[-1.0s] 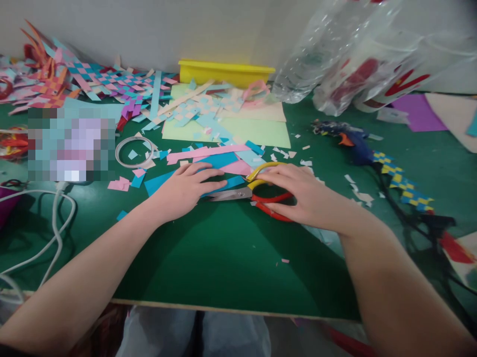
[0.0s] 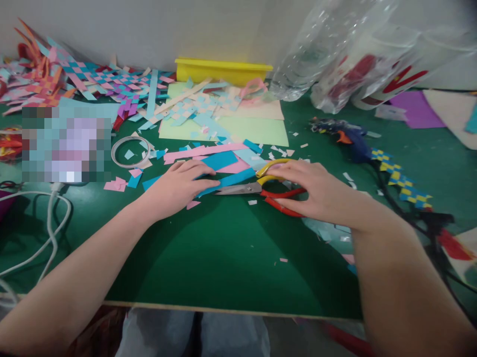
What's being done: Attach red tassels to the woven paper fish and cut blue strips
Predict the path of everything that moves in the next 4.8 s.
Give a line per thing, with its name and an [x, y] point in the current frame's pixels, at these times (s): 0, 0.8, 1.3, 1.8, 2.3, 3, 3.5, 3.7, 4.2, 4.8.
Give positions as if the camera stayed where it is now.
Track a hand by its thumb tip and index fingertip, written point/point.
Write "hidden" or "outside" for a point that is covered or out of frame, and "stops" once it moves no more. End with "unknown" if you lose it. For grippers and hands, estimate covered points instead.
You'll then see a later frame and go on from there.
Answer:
scissors with red and yellow handles: [262, 187] [259, 187] [255, 189] [251, 190] [247, 193] [265, 188] [257, 191] [254, 193] [248, 194] [244, 196]
right hand: [273, 201]/[262, 177] [269, 199]/[257, 177] [264, 199]/[252, 180] [260, 202]/[248, 183] [256, 204]/[246, 185] [273, 199]/[263, 180] [267, 204]/[257, 185] [264, 204]/[255, 186] [257, 205]/[247, 186] [254, 207]/[244, 186]

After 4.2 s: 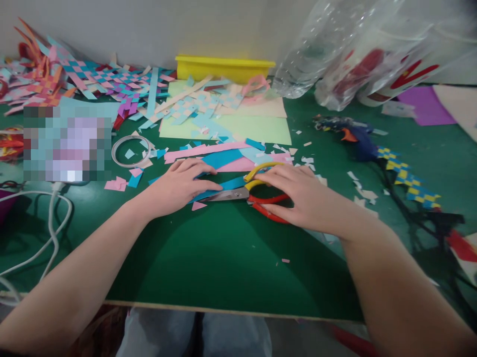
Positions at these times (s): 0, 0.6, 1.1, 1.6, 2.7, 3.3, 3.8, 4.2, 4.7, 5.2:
scissors with red and yellow handles: [250, 193] [245, 195] [241, 197] [235, 200] [247, 199] [242, 200] [243, 200] [244, 200] [240, 200] [236, 203]
left hand: [196, 187]/[219, 189] [198, 189]/[219, 190] [196, 188]/[219, 189] [198, 189]/[220, 189] [197, 190]/[219, 193] [200, 191]/[219, 193] [190, 208]/[202, 199] [192, 202]/[204, 198] [196, 194]/[210, 200] [191, 194]/[208, 201]
right hand: [259, 205]/[248, 185] [255, 207]/[245, 186] [251, 208]/[241, 186] [245, 210]/[236, 190] [258, 210]/[249, 191] [252, 213]/[243, 192] [252, 212]/[244, 192] [253, 212]/[245, 192] [249, 212]/[241, 192] [245, 214]/[238, 194]

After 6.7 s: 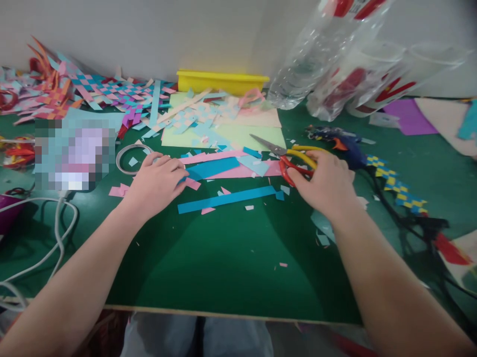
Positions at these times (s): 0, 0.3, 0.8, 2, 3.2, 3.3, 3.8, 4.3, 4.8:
wide blue paper strip: [195, 173] [192, 173] [189, 176] [183, 166] [154, 158] [149, 157] [139, 146] stops
left hand: [187, 179]/[187, 179] [194, 187]/[191, 164] [190, 186]/[191, 169] unknown
right hand: [288, 169]/[303, 155] [280, 169]/[287, 146] [221, 161]/[214, 147] [199, 180]/[203, 169] [207, 175]/[209, 172] [206, 175]/[213, 169] [204, 175]/[208, 171] stops

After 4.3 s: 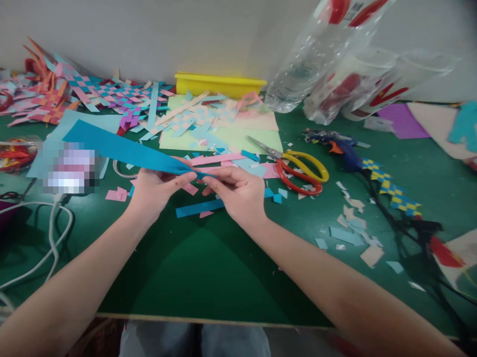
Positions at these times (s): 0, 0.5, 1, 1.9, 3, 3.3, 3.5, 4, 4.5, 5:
wide blue paper strip: [137, 155] [138, 154] [135, 155] [146, 152] [132, 153] [145, 149] [144, 150] [153, 157] [159, 139] [140, 160]
left hand: [197, 174]/[190, 167] [196, 173]/[190, 169] [196, 172]/[186, 170] [162, 146]/[155, 153] [186, 162]/[182, 164] [178, 156]/[173, 165] [165, 148]/[158, 162] [117, 129]/[112, 152] [130, 141]/[135, 144] [200, 175]/[199, 184]
right hand: [202, 179]/[205, 176] [202, 179]/[203, 178] [203, 179]/[204, 180] [207, 176]/[206, 178] [207, 175]/[209, 177] [206, 176]/[207, 178] [206, 176]/[207, 178] [206, 177]/[207, 179] [216, 165]/[217, 171] [204, 179]/[207, 177]

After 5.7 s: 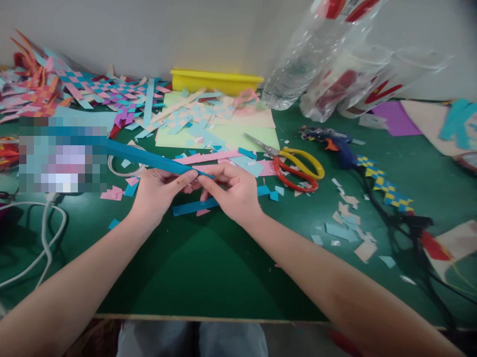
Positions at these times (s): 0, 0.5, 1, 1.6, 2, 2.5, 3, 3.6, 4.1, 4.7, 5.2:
scissors with red and yellow handles: [280, 156] [280, 156] [280, 156] [280, 156] [280, 156] [280, 156] [280, 155] [281, 156] [279, 170] [276, 190] [268, 199]
narrow blue paper strip: [215, 202] [215, 202] [215, 202] [215, 202] [215, 202] [215, 202] [215, 202] [215, 202] [227, 192] [226, 191] [223, 190]
wide blue paper strip: [133, 153] [133, 158] [138, 145] [155, 156] [174, 194] [188, 198] [187, 199] [186, 211] [178, 203] [171, 207] [172, 208]
left hand: [196, 174]/[194, 183] [197, 175]/[193, 180] [176, 155]/[175, 173] [100, 125]/[101, 144] [87, 120]/[107, 144] [206, 196]/[205, 187] [204, 206]/[205, 192] [204, 211]/[207, 209] [200, 198]/[200, 194] [208, 200]/[213, 197] [206, 198]/[214, 195]
right hand: [197, 179]/[200, 176] [198, 179]/[202, 176] [200, 178]/[205, 179] [202, 180]/[206, 185] [227, 189]/[229, 191] [227, 189]/[225, 187] [291, 165]/[299, 152] [285, 168]/[292, 159] unknown

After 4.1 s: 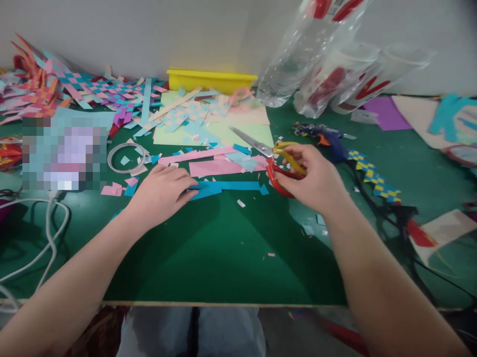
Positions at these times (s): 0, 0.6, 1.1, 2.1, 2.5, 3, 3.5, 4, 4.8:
scissors with red and yellow handles: [272, 164] [268, 184] [261, 192] [255, 194] [259, 194] [259, 193] [259, 193] [255, 194] [248, 196]
narrow blue paper strip: [221, 185] [220, 184] [218, 184] [218, 184] [219, 182] [218, 180] stops
wide blue paper strip: [175, 197] [169, 202] [170, 202] [167, 202] [169, 200] [168, 203] stops
left hand: [197, 192]/[196, 189] [204, 194]/[209, 191] [202, 192]/[210, 190] [199, 193]/[210, 187] [203, 198]/[215, 196] [208, 197]/[216, 195] [198, 193]/[216, 195] [192, 191]/[216, 196] [189, 192]/[215, 195]

